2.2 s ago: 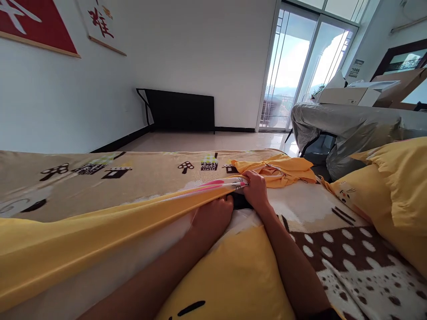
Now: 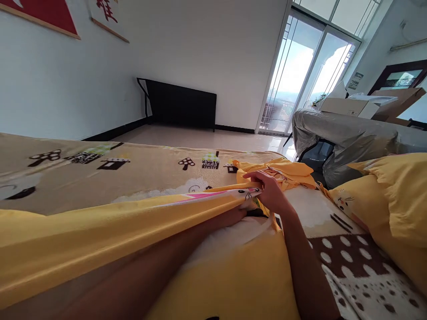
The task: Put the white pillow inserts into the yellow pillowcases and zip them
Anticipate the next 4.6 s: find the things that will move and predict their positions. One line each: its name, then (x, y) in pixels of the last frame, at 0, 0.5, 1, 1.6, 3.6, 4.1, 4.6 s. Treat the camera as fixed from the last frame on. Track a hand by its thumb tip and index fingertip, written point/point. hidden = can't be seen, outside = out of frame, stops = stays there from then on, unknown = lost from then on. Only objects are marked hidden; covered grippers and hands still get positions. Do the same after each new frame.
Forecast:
yellow bunny-print pillowcase: (160, 236) (166, 236) (166, 235) (168, 232) (163, 241) (160, 239) (161, 234)
white pillow insert: (223, 238) (227, 237) (227, 237) (229, 241) hidden hidden (147, 270)
right hand: (254, 191)/(243, 179) (254, 189)/(248, 181) (257, 188)/(249, 182) (252, 189)/(246, 181) (247, 192)/(239, 186) (244, 193)/(240, 191) (246, 195)/(249, 199)

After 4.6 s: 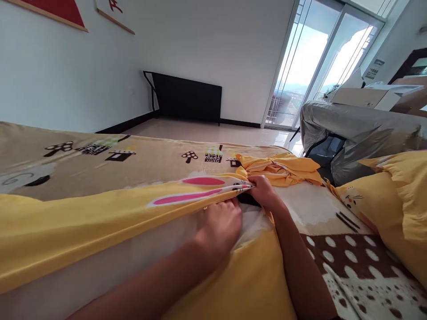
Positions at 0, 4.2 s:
yellow bunny-print pillowcase: (157, 224) (76, 214)
right hand: (245, 189)/(248, 193) (258, 202)/(247, 204)

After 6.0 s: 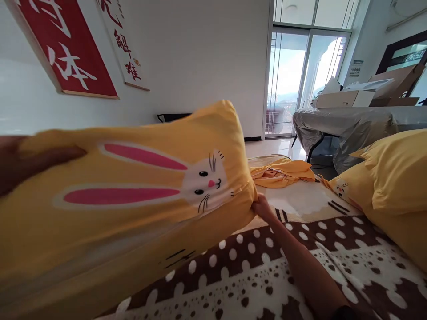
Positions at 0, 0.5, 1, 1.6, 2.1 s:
yellow bunny-print pillowcase: (127, 209) (114, 247) (114, 258) (106, 249) (114, 245)
white pillow insert: (140, 244) (138, 278) (163, 269) (178, 254) (191, 238)
right hand: (251, 206)/(247, 206) (228, 224)/(220, 219) (210, 248)/(208, 246) (232, 244)/(233, 239) (231, 238)/(222, 231)

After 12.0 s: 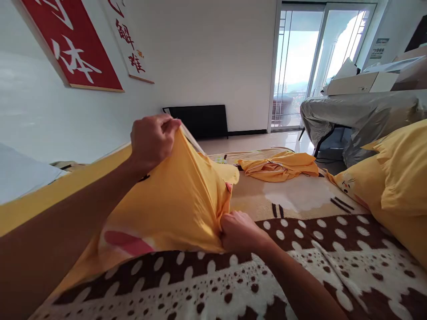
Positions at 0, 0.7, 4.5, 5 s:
yellow bunny-print pillowcase: (153, 200) (211, 201) (121, 167) (3, 165)
white pillow insert: (190, 140) (206, 172) (136, 173) (9, 190)
left hand: (180, 124)/(176, 135) (163, 221)/(163, 234) unknown
right hand: (223, 238)/(222, 238) (212, 261)/(209, 265) (225, 106)/(223, 121) unknown

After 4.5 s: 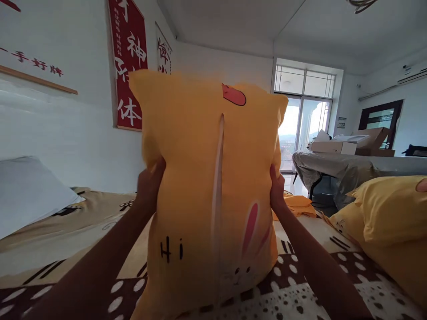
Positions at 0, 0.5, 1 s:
yellow bunny-print pillowcase: (210, 191) (214, 185) (189, 153)
white pillow insert: (217, 196) (213, 194) (174, 178)
right hand: (272, 166)/(265, 170) (286, 121)/(275, 132) (264, 213)/(261, 218)

